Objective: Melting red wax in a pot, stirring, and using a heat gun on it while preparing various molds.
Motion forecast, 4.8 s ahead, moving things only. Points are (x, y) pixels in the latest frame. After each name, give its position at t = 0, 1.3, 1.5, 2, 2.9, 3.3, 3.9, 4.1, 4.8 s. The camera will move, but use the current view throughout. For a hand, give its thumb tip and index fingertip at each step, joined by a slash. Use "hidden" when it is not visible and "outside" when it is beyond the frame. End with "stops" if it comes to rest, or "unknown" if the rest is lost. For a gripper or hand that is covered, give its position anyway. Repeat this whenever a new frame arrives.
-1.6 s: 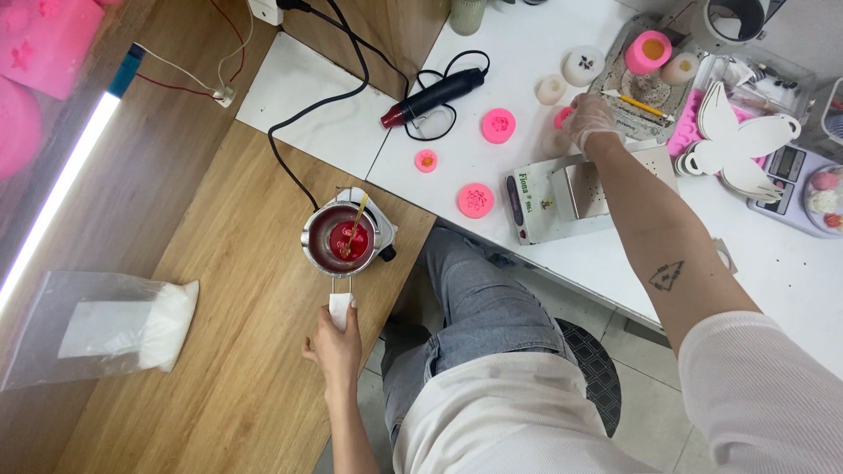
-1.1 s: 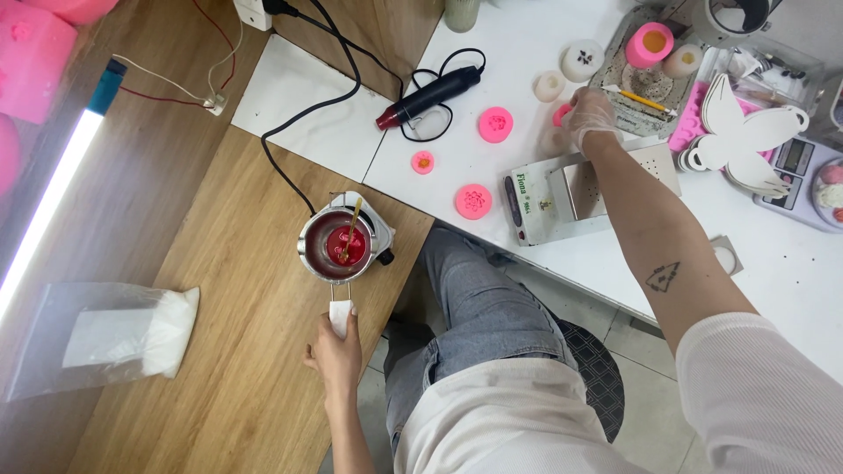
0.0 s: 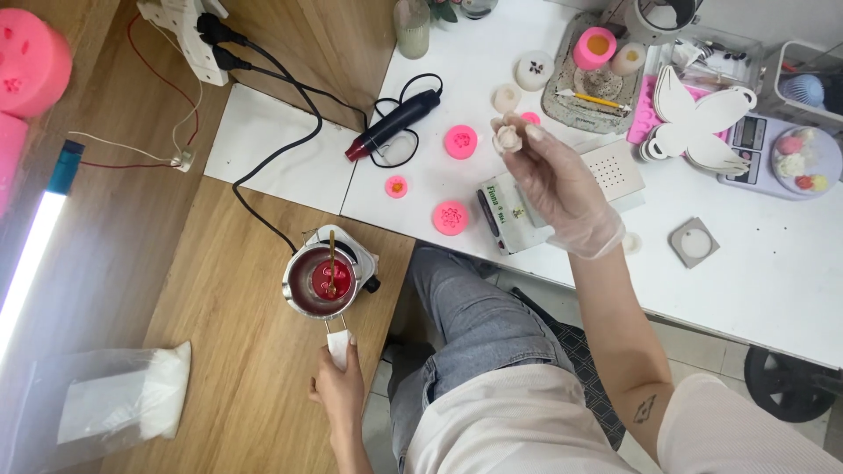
steel melting pot with handle: (321, 282) (318, 281) (318, 283) (317, 286) (306, 297) (314, 285) (309, 286) (303, 285) (295, 291)
gold stirring spoon: (332, 262) (332, 262) (332, 262) (332, 262) (332, 262) (332, 262) (332, 262) (322, 268) (314, 281)
small white wax flower: (507, 137) (522, 157) (557, 146) (658, 71) hidden hidden hidden hidden hidden
left hand: (351, 342)/(341, 350) (346, 342)/(334, 350) (346, 345)/(330, 350) (344, 343)/(325, 351) (335, 345)/(322, 351) (334, 344)/(339, 342) (315, 355)/(334, 352) stops
right hand: (532, 132)/(511, 120) (545, 159)/(513, 142) (578, 140)/(556, 129) (645, 78)/(654, 66) (677, 77)/(688, 66) (634, 164)/(629, 159) (309, 275)/(327, 236) (293, 257)/(299, 247) (279, 280)/(283, 287)

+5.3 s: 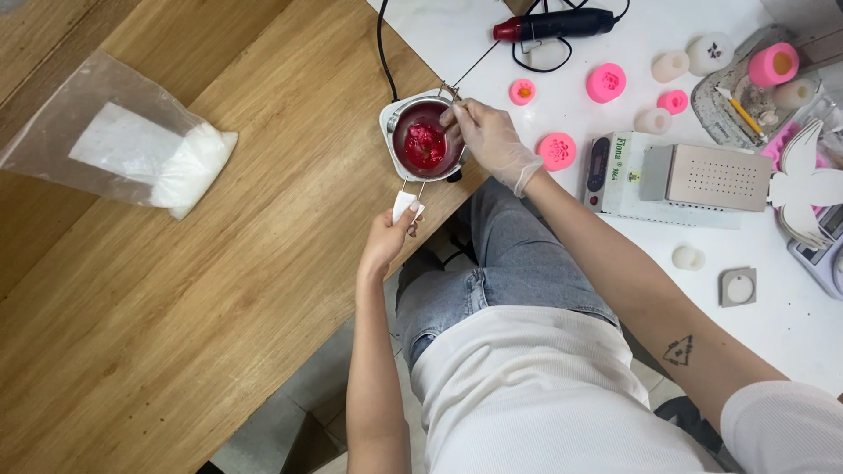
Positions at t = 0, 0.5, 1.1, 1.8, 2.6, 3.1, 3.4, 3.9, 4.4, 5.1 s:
right hand: (460, 102)/(450, 118) (463, 102)/(452, 118) (477, 107)/(461, 118) (460, 127)/(460, 127) (468, 121)/(457, 140) (459, 120)/(456, 133) (461, 120)/(450, 144) (456, 118)/(448, 144) (459, 115)/(450, 142) (451, 111)/(451, 133)

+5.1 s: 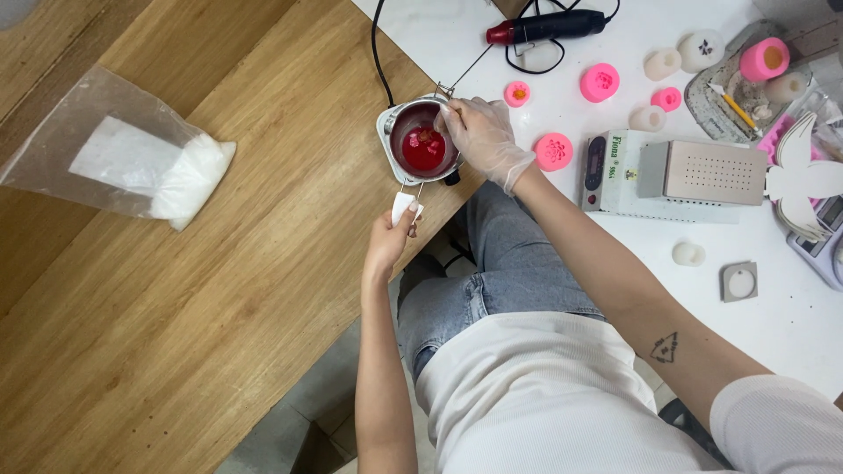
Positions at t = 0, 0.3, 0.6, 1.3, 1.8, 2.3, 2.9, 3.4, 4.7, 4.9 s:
steel melting pot with handle: (424, 141) (424, 140) (425, 139) (424, 140) (424, 139) (426, 137) (425, 136) (425, 137) (422, 146) (411, 157)
right hand: (445, 107)/(445, 129) (440, 107)/(440, 129) (438, 108)/(439, 131) (443, 103)/(443, 124) (437, 103)/(438, 126) (432, 102)/(433, 127) (450, 98)/(447, 125) (454, 109)/(452, 135) (536, 159)/(585, 131) (540, 158)/(579, 133)

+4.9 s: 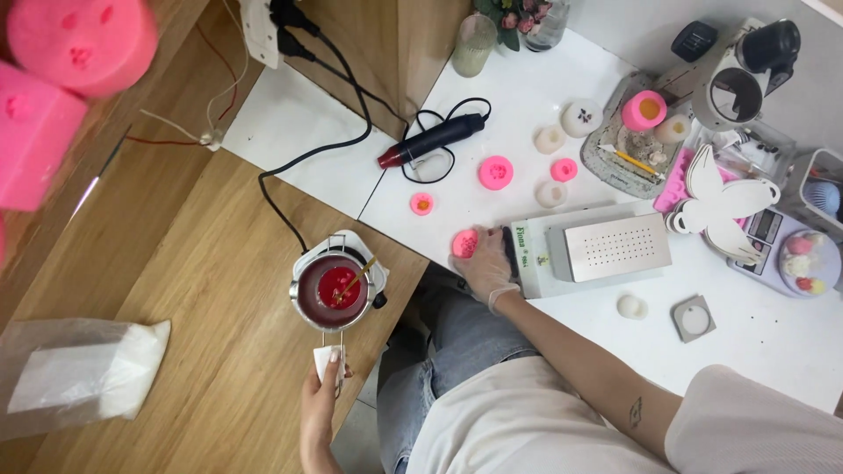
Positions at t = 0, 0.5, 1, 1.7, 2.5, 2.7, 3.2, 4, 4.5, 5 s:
steel melting pot with handle: (331, 291) (321, 290) (329, 278) (317, 284) (306, 292) (306, 295) (311, 290) (330, 287) (330, 286) (338, 291)
large round pink flower mold: (465, 244) (464, 239) (629, 248) (596, 244) stops
small pink silicone mold: (564, 169) (564, 169) (564, 169) (564, 169) (571, 160) (563, 162) (583, 146) (653, 233) (636, 250) (636, 250)
left hand: (334, 356)/(343, 358) (319, 358)/(336, 360) (323, 349)/(341, 345) (315, 348)/(326, 345) (306, 348)/(321, 347) (305, 347)/(320, 348) (311, 349)/(325, 346) (320, 345)/(339, 337) (325, 348)/(340, 336) (351, 353)/(361, 351)
right hand: (451, 259)/(480, 224) (456, 255)/(466, 220) (605, 262)/(652, 217) (585, 269)/(618, 218) (573, 177)/(579, 145) (574, 175)/(575, 147) (591, 153)/(595, 138) (650, 251)/(657, 218) (614, 210)/(622, 170) (359, 257)/(363, 235)

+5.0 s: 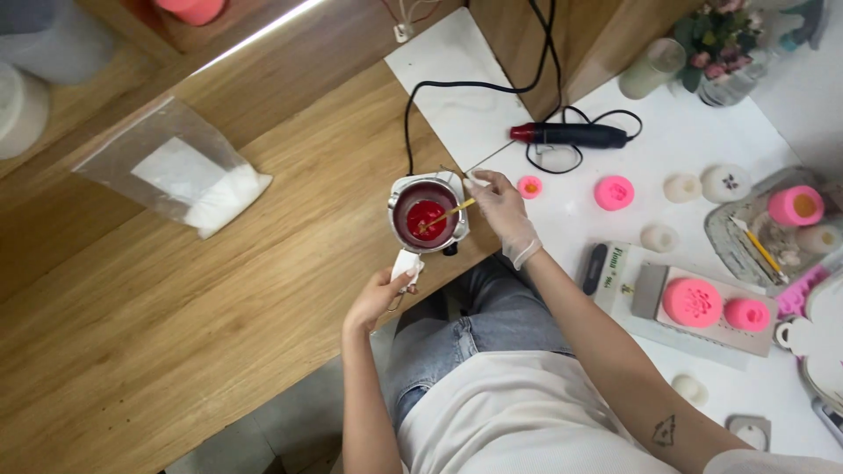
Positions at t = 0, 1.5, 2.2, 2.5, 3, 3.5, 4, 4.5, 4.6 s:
steel melting pot with handle: (425, 213) (423, 208) (415, 211) stops
gold stirring spoon: (448, 215) (434, 210) (426, 209) (421, 196) (425, 191) (426, 191) (426, 192) (430, 196) (432, 198)
left hand: (410, 271)/(416, 277) (411, 270)/(414, 274) (397, 271)/(383, 266) (394, 266)/(384, 263) (397, 262)/(384, 268) (398, 261)/(384, 271) (398, 262)/(383, 275) stops
right hand: (467, 187)/(476, 173) (445, 190)/(437, 207) (425, 176)/(427, 201) (419, 168)/(426, 192) (418, 168)/(425, 191) (421, 166)/(428, 188) (429, 168)/(433, 191) (435, 169)/(435, 195) (436, 172)/(440, 201)

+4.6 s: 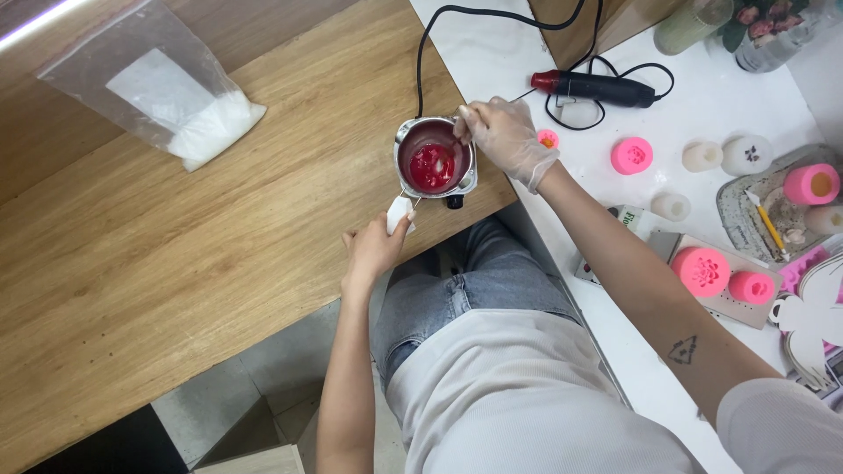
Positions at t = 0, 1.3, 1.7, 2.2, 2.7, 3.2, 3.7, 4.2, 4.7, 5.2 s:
left hand: (408, 217)/(391, 230) (412, 218)/(393, 232) (413, 216)/(396, 229) (417, 214)/(399, 225) (417, 217)/(400, 229) (418, 218)/(402, 228) (418, 215)/(401, 229) (418, 213)/(400, 227) (413, 210)/(409, 224) (395, 201)/(398, 215)
right hand: (461, 116)/(461, 150) (458, 108)/(451, 139) (458, 115)/(460, 128) (472, 200)/(451, 212) (456, 202)/(440, 208) (460, 200)/(446, 208) (515, 151)/(517, 141) (499, 111)/(499, 111) (534, 124)/(526, 130) (640, 86)/(635, 91)

